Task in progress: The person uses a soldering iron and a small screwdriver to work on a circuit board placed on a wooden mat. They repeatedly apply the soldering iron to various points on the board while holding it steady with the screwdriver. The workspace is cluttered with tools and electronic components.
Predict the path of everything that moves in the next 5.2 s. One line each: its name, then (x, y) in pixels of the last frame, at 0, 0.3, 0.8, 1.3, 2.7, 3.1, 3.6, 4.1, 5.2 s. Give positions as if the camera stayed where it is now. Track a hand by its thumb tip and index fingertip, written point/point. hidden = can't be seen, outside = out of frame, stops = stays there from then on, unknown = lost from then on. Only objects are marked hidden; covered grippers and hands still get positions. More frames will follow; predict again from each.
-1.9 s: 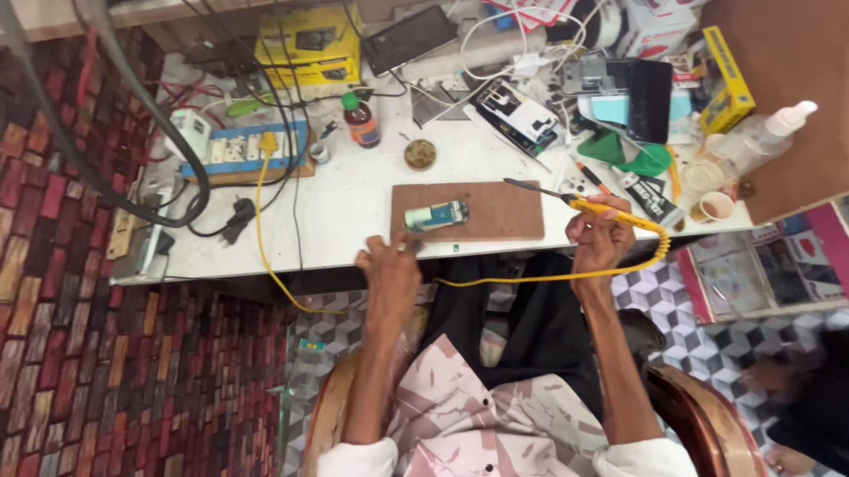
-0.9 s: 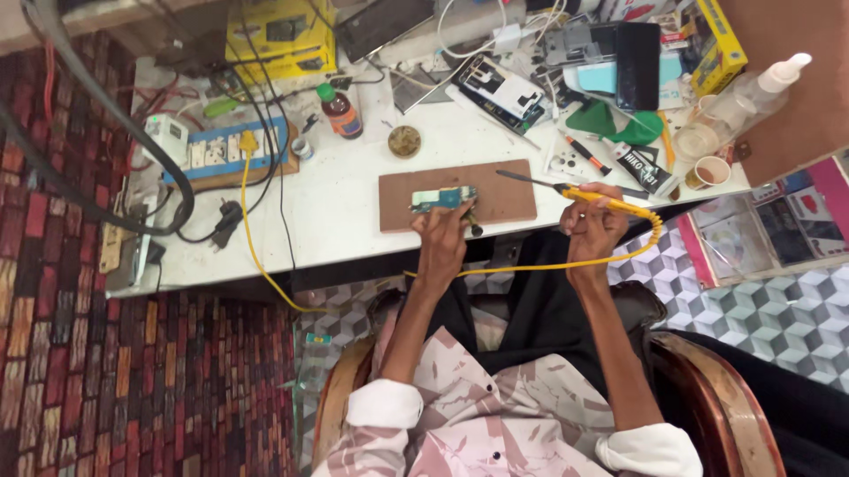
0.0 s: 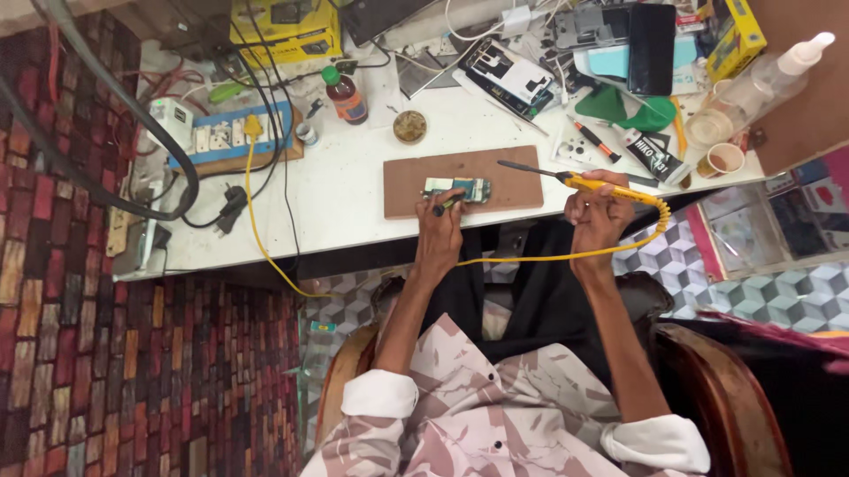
yellow soldering iron: (577, 182) (570, 178) (571, 175) (586, 193) (593, 198) (590, 189) (587, 202) (579, 200) (586, 192)
small green and black screwdriver: (446, 204) (441, 196) (402, 178) (410, 194) (425, 181) (425, 171) (419, 179) (417, 185) (428, 165)
left hand: (457, 202)/(462, 192) (456, 192)/(459, 179) (416, 180)/(421, 173) (420, 198)/(423, 189) (436, 185)/(436, 178) (433, 177)/(438, 177) (430, 171)/(428, 163) (423, 188)/(428, 183) (434, 175)/(435, 177)
right hand: (605, 180)/(589, 175) (594, 173)/(587, 170) (598, 170)/(584, 170) (628, 183)/(597, 182) (643, 168)/(604, 165) (638, 168)/(603, 173) (618, 150)/(591, 160) (618, 153)/(583, 165) (630, 158)/(594, 168)

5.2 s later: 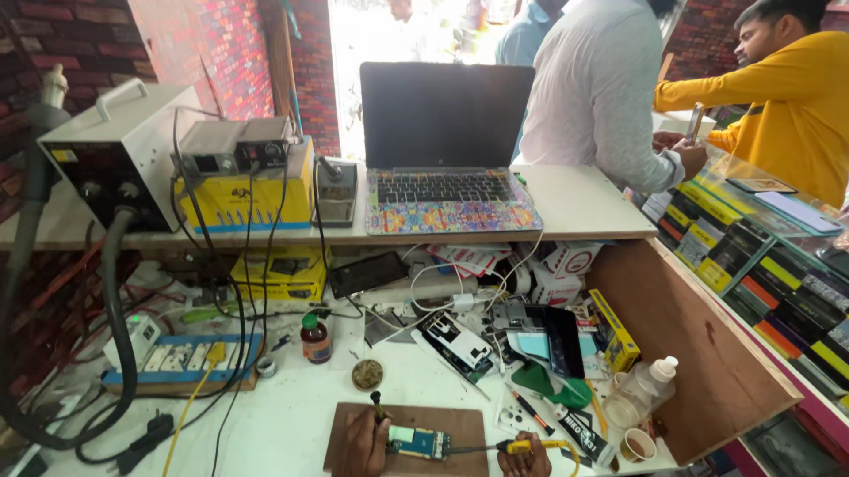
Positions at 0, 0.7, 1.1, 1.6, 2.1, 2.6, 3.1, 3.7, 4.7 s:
yellow soldering iron: (512, 447) (506, 442) (501, 441) (508, 440) (508, 438) (486, 412) (468, 406) (473, 406) (473, 416)
small green and black screwdriver: (379, 411) (368, 414) (358, 414) (376, 430) (380, 424) (381, 427) (377, 425) (377, 429) (385, 437)
left hand: (384, 420)/(384, 423) (378, 418)/(373, 425) (374, 421)/(370, 417) (376, 432)/(384, 427) (377, 436)/(385, 432) (382, 435)/(388, 435) (379, 432)/(385, 429) (381, 430)/(385, 436) (379, 442)/(386, 441)
right hand: (541, 418)/(515, 425) (529, 432)/(511, 437) (526, 434)/(510, 433) (526, 429)/(515, 436) (528, 427)/(512, 434) (479, 407)/(477, 412) (461, 411)/(463, 410) (466, 409)/(466, 408) (467, 414)/(470, 411)

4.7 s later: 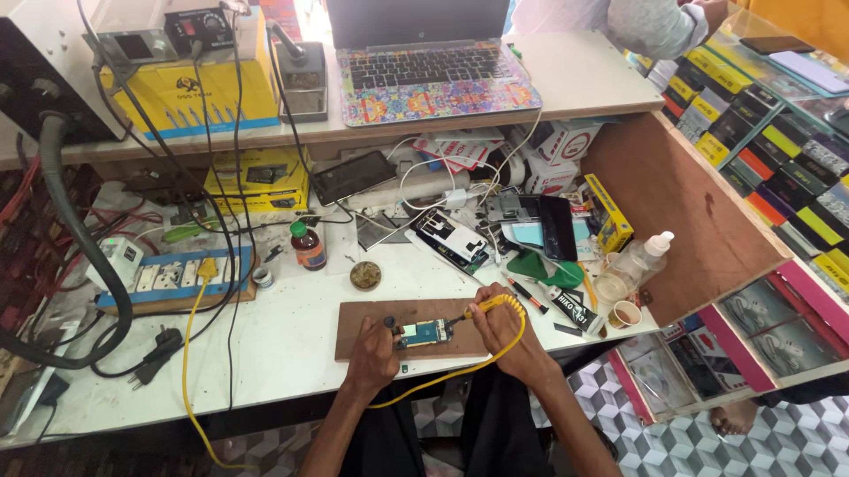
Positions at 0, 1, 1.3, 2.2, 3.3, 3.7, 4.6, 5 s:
yellow soldering iron: (479, 307) (479, 303) (479, 302) (480, 308) (495, 319) (504, 322) (522, 338) (503, 338)
small green and black screwdriver: (394, 330) (390, 324) (390, 322) (392, 326) (390, 325) (390, 317) (388, 329) (373, 325)
left hand: (389, 334)/(395, 333) (386, 334)/(391, 322) (385, 337)/(392, 326) (389, 337)/(394, 324) (389, 334)/(390, 317) (389, 330)/(386, 303) (386, 349)/(386, 325) (375, 339)/(375, 322)
right hand: (473, 307)/(476, 303) (468, 301)/(474, 300) (469, 302)/(474, 299) (469, 311)/(478, 303) (489, 318)/(492, 313) (499, 322)/(503, 318) (540, 332)/(534, 335) (521, 330)/(514, 335)

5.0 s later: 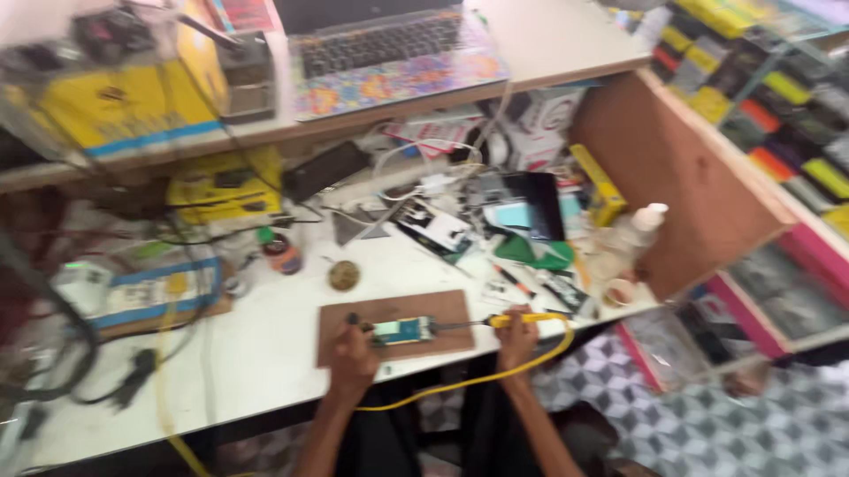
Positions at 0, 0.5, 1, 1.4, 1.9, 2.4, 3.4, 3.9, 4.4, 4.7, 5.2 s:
yellow soldering iron: (500, 321) (498, 314) (480, 294) (438, 299) (458, 309) (472, 297) (509, 300) (516, 306) (511, 308) stops
small green and black screwdriver: (362, 326) (367, 330) (380, 331) (376, 325) stops
left hand: (366, 339)/(363, 323) (366, 344)/(366, 325) (377, 342)/(379, 327) (375, 344)/(377, 329) (374, 335)/(376, 328) (376, 334)/(371, 313) (381, 330)/(381, 322) (377, 331)/(371, 309) (378, 331)/(380, 326) stops
right hand: (518, 310)/(511, 317) (515, 297)/(508, 313) (464, 288)/(483, 301) (426, 314)/(435, 301) (445, 317)/(461, 310) (456, 302)/(473, 295) (512, 297)/(512, 298) (529, 301)/(527, 310) (521, 296)/(520, 310) (519, 297)/(517, 310) (514, 298)/(516, 315)

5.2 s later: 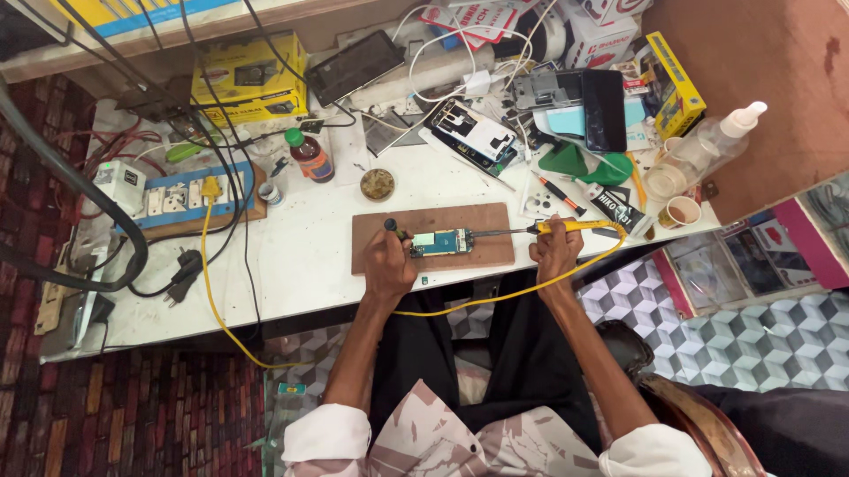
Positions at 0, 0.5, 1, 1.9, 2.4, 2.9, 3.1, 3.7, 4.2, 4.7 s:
yellow soldering iron: (545, 228) (547, 217) (532, 197) (510, 213) (547, 214) (553, 221) (553, 221) (551, 222) (546, 224) (543, 222)
left hand: (401, 240)/(401, 236) (403, 239)/(401, 230) (403, 239)/(403, 230) (403, 236)/(402, 229) (406, 242)/(396, 221) (403, 237)/(388, 209) (405, 235)/(400, 217) (403, 234)/(393, 211) (405, 233)/(399, 217) (400, 237)/(385, 205)
right hand: (555, 215)/(554, 233) (553, 207)/(552, 218) (525, 191)/(530, 200) (502, 217)/(522, 231) (552, 207)/(541, 205) (575, 215)/(557, 216) (576, 213)/(556, 216) (567, 212)/(555, 221) (560, 211)/(551, 221) (556, 210)/(549, 219)

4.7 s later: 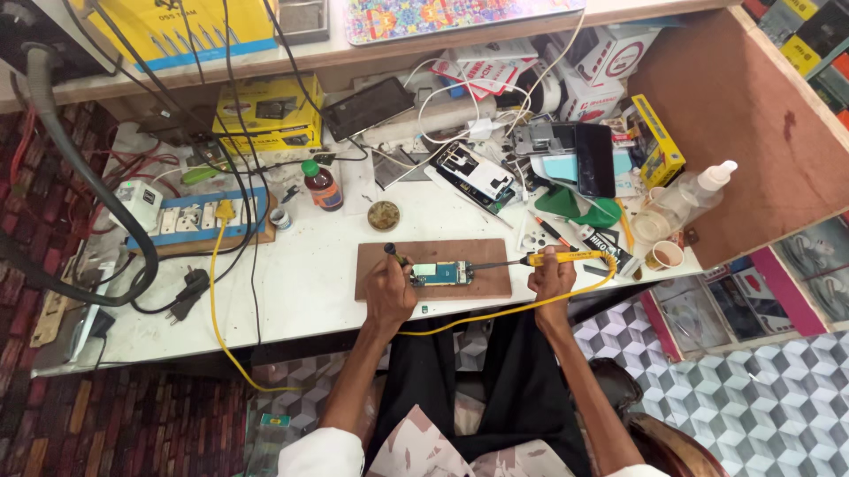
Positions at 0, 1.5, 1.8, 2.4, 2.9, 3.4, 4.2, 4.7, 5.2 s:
yellow soldering iron: (537, 260) (542, 290) (547, 287) (541, 275) (535, 268) (531, 277) (494, 199) (449, 199) (435, 216)
small green and black screwdriver: (401, 260) (368, 279) (349, 286) (361, 255) (368, 262) (440, 270) (346, 239) (381, 267) (373, 273)
blue phone circuit board: (440, 273) (440, 273) (440, 273) (440, 273) (440, 273) (438, 282) (422, 282) stops
left hand: (402, 267)/(391, 236) (380, 281)/(380, 278) (363, 289)/(367, 289) (361, 258)/(372, 260) (378, 262)/(383, 255) (446, 281)/(445, 279) (365, 245)/(363, 237) (385, 272)/(386, 263) (380, 273)/(380, 263)
right hand: (550, 249)/(543, 258) (552, 291)/(545, 282) (569, 291)/(552, 283) (563, 277)/(545, 271) (556, 260)/(541, 255) (550, 275)/(534, 268) (514, 202)/(496, 199) (457, 201)/(445, 197) (440, 219)/(429, 213)

